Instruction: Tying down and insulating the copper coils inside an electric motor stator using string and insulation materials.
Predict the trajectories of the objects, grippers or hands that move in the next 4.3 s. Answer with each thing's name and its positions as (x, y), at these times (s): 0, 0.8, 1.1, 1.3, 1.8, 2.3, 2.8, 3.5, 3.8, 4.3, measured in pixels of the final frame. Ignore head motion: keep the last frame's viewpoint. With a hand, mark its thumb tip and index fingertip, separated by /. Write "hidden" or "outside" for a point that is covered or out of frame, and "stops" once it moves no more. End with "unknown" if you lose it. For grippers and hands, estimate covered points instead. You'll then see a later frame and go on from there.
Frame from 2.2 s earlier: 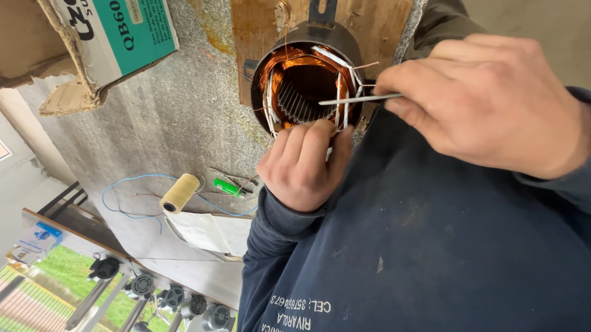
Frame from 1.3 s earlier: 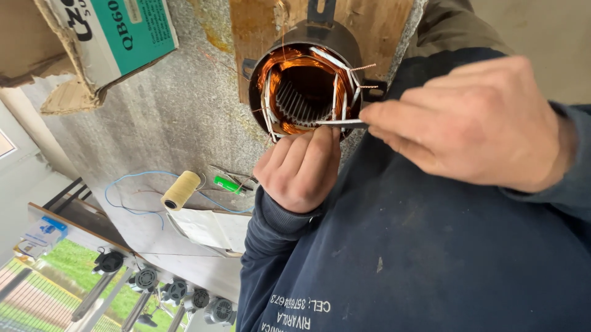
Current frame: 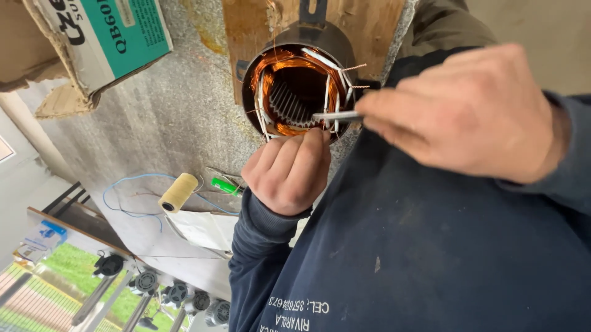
steel knife blade: (349, 115) (351, 112) (400, 56) (395, 93) (360, 116) (350, 113) (349, 101) (345, 107) (347, 91) (347, 93)
left hand: (323, 129)/(317, 129) (324, 133)/(320, 130) (316, 139)/(308, 139) (320, 149)/(311, 121) (319, 111)/(312, 107) (312, 102)/(295, 101) (306, 107)/(289, 99) (301, 112)/(296, 104) (299, 105)/(288, 102) (297, 107)/(293, 97)
right hand: (374, 129)/(373, 111) (374, 121)/(373, 106) (409, 83)/(408, 61) (408, 97)/(414, 76) (366, 132)/(360, 100) (363, 127)/(362, 102) (360, 121)/(359, 98) (361, 119)/(352, 98) (365, 112)/(355, 89) (367, 110)/(355, 84)

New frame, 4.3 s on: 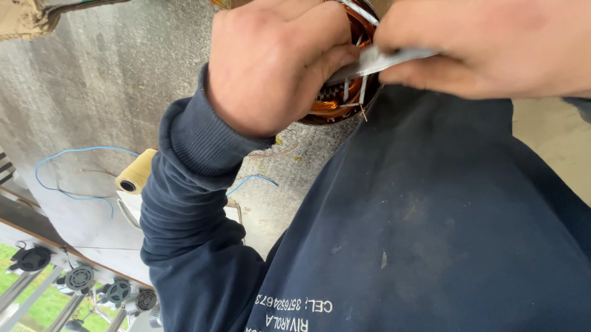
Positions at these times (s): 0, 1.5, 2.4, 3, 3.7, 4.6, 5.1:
steel knife blade: (379, 61) (342, 81) (327, 75) (342, 72) (341, 59) (366, 74) (408, 58)
left hand: (336, 60)/(338, 45) (325, 67)/(324, 64) (309, 67)/(304, 71) (313, 66)/(306, 72) (318, 58)/(312, 57) (320, 76)/(327, 70) (314, 61)/(308, 57)
right hand: (397, 83)/(391, 52) (387, 57)/(367, 43) (392, 42)/(390, 32) (398, 46)/(401, 44) (400, 41)/(402, 36) (387, 100)/(384, 67) (429, 84)/(431, 49)

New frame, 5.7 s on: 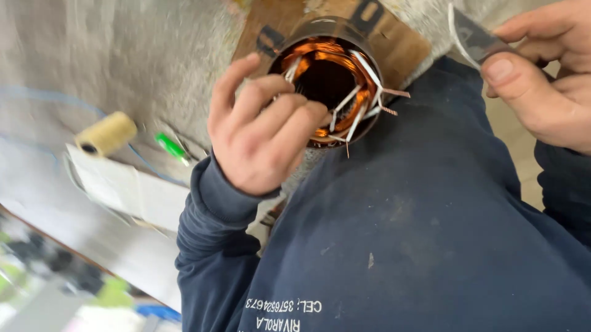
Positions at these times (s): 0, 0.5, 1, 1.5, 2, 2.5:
steel knife blade: (480, 44) (405, 56) (398, 102) (417, 104) (415, 96) outside
left hand: (313, 113)/(316, 104) (344, 125)/(327, 118) (375, 130)/(371, 132) (372, 136)/(378, 138) (373, 142)/(380, 145) (390, 136)/(378, 147)
right hand: (494, 71)/(508, 41) (422, 52)/(381, 43) (414, 87)/(369, 92) (437, 74)/(381, 98) (433, 69)/(384, 94) outside

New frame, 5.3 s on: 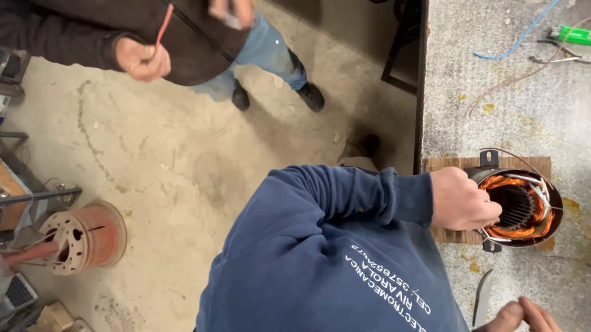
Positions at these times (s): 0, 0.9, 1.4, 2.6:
red-handled cutting pliers: hidden hidden (472, 88) (416, 228)

